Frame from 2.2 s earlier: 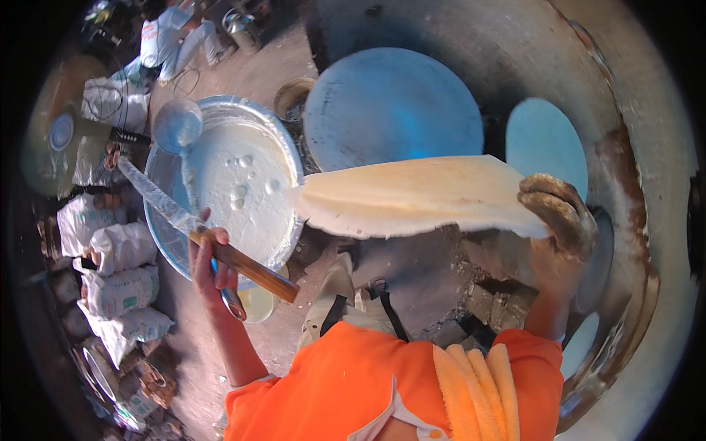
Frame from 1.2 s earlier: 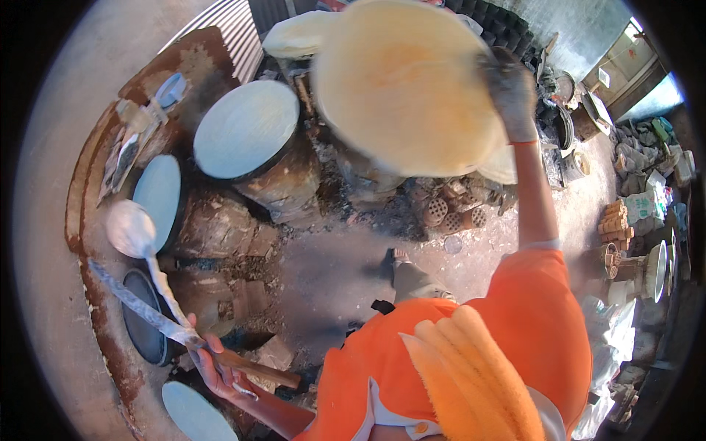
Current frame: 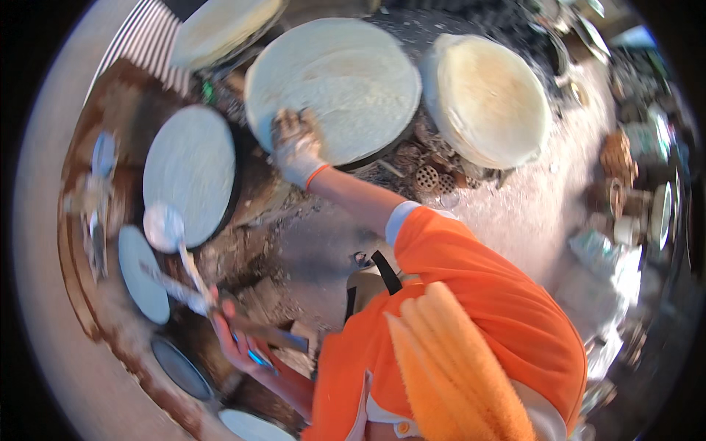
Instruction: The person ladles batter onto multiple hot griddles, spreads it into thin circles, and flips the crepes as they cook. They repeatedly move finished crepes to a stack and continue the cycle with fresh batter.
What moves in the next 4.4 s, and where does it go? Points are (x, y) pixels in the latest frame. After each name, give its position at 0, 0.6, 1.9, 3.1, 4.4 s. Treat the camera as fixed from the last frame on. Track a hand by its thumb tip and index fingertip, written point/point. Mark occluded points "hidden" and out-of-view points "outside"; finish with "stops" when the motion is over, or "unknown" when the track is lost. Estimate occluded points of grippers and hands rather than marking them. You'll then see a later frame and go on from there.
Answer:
large pale crepe: (333, 88) (358, 53) (496, 99) (496, 99) hidden
metal ladle with red handle: (196, 278) (208, 230) (218, 241) (258, 337) (425, 414)
long spreading knife with wooden handle: (212, 309) (211, 260) (226, 267) (267, 345) (409, 414)
left hand: (213, 319)/(210, 296) (225, 275)/(219, 247) (225, 273)/(229, 248) (278, 347)/(273, 333) (423, 412)/(424, 410)
right hand: (273, 156)/(278, 122) (406, 79)/(401, 71) (391, 136)/(406, 147) (379, 165)/(382, 142) (397, 409)/(403, 412)

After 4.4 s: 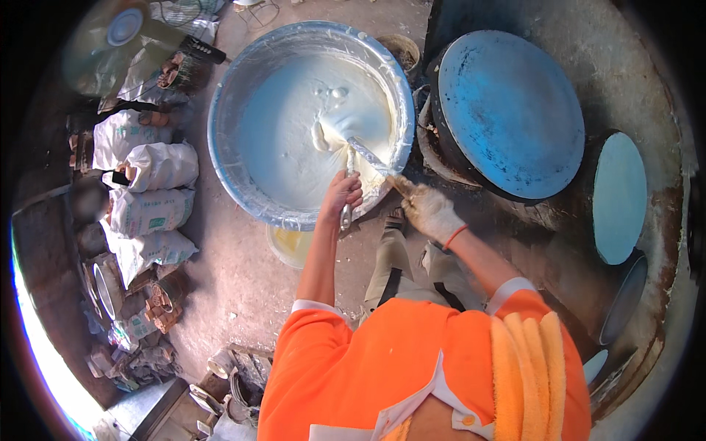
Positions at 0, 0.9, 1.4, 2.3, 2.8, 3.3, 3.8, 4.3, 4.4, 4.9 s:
metal ladle with red handle: (351, 163) (236, 125) (254, 112) (516, 100) (506, 69) (479, 85) (436, 126) (452, 114) (431, 129) (455, 206)
long spreading knife with wooden handle: (383, 170) (342, 40) (439, 131) (568, 209) (558, 157) (535, 140) (504, 118) (534, 138) (524, 135) (543, 211)
left hand: (355, 176)/(354, 177) (217, 151)/(242, 144) (263, 156)/(283, 132) (486, 123)/(508, 104) (473, 93)/(492, 70) (465, 127)/(472, 95) (430, 184)/(430, 153) (443, 162)/(444, 133) (422, 189)/(424, 158) (429, 280)/(437, 249)
right hand: (407, 202)/(395, 181) (387, 109)/(354, 54) (478, 201)/(482, 176) (548, 242)/(557, 226) (540, 186)/(552, 175) (541, 170)/(546, 151) (513, 165)/(513, 137) (539, 175)/(537, 156) (535, 169)/(530, 151) (556, 245)/(543, 222)

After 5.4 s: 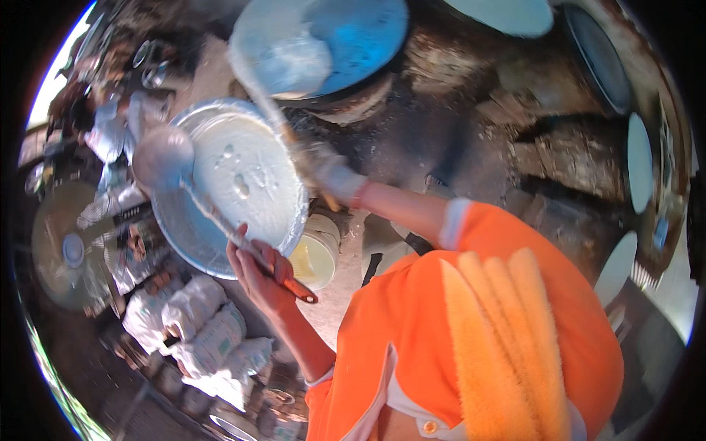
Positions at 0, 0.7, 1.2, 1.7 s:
metal ladle with red handle: (215, 215) (267, 218) (278, 162) (319, 102)
long spreading knife with wooden handle: (281, 125) (316, 121) (350, 104) (392, 31)
left hand: (242, 249)/(242, 226) (296, 255)/(302, 241) (296, 196)/(305, 190) (352, 137)/(344, 127)
right hand: (308, 157)/(309, 166) (348, 146)/(350, 154) (392, 136)/(401, 147) (436, 59)/(441, 62)

